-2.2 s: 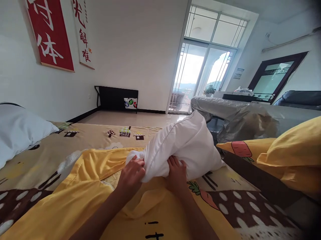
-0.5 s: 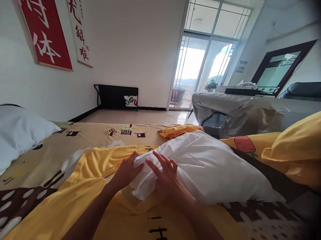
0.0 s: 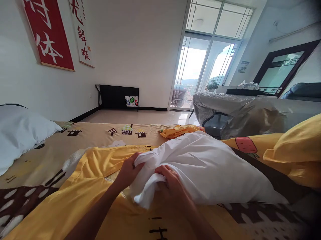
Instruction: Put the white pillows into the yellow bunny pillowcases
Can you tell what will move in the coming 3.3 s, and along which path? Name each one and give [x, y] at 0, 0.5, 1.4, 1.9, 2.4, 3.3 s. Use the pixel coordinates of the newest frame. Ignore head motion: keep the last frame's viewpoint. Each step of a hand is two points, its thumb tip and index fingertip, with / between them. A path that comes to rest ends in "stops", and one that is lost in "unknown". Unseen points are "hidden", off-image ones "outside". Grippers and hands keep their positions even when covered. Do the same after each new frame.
white pillow: [208, 170] [213, 170] [225, 174] [198, 158] [181, 165] [171, 169]
yellow bunny pillowcase: [118, 203] [118, 203] [120, 201] [112, 199] [106, 197] hidden
left hand: [145, 163]/[146, 158] [153, 172]/[154, 164] [135, 201]/[136, 205] unknown
right hand: [159, 180]/[155, 178] [161, 169]/[159, 167] [184, 153]/[185, 153] [156, 134]/[155, 136] [144, 152]/[140, 150] [126, 156]/[116, 150]

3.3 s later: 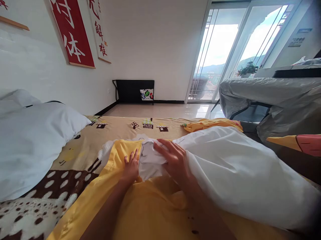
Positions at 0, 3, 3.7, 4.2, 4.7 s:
white pillow: [228, 172] [241, 176] [224, 179] [212, 180] [203, 181]
yellow bunny pillowcase: hidden [140, 208] [134, 237] [126, 234] [126, 220]
right hand: [162, 152]/[152, 145] [159, 178]/[151, 168] [169, 162]/[161, 160] unknown

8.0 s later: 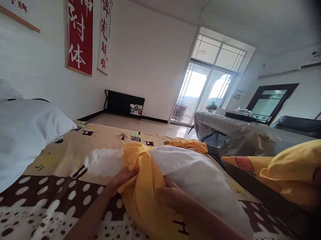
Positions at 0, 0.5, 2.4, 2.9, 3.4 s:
yellow bunny pillowcase: [148, 193] [153, 189] [148, 182] [149, 182] [168, 170]
left hand: [139, 171]/[138, 172] [131, 165]/[133, 165] unknown
right hand: [159, 192]/[152, 179] [172, 174]/[174, 176] [149, 171]/[145, 174] [157, 164]/[158, 167] [189, 144]/[190, 148]

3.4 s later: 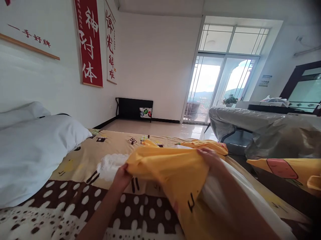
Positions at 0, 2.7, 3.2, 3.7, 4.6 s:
yellow bunny pillowcase: [176, 177] [162, 194] [162, 197] [161, 192] [153, 199]
left hand: [129, 158]/[132, 153] [149, 173]/[151, 176] [149, 179]/[148, 182] [138, 168]/[136, 171] [147, 168]/[147, 174]
right hand: [198, 148]/[200, 151] [159, 165]/[159, 170] [156, 176]/[165, 179] [162, 171]/[162, 172] [147, 168]/[151, 174]

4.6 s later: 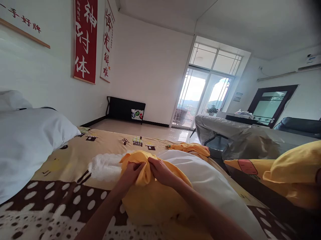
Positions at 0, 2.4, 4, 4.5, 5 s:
white pillow: [211, 183] [211, 183] [195, 186] [207, 188] hidden
yellow bunny pillowcase: [153, 192] [145, 202] [126, 195] [123, 197] [119, 199]
left hand: [147, 164]/[146, 170] [114, 170]/[112, 175] [99, 176]/[102, 175] unknown

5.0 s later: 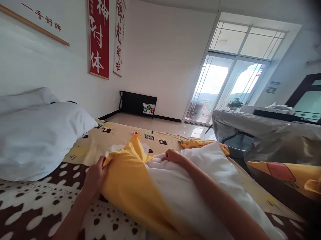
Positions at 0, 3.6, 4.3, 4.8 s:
white pillow: hidden [227, 185] [255, 202] [220, 189]
yellow bunny pillowcase: [133, 187] [142, 190] [138, 180] [140, 183]
left hand: [111, 162]/[108, 164] [114, 166]/[114, 161] [161, 173]/[156, 174] [147, 152]/[146, 153]

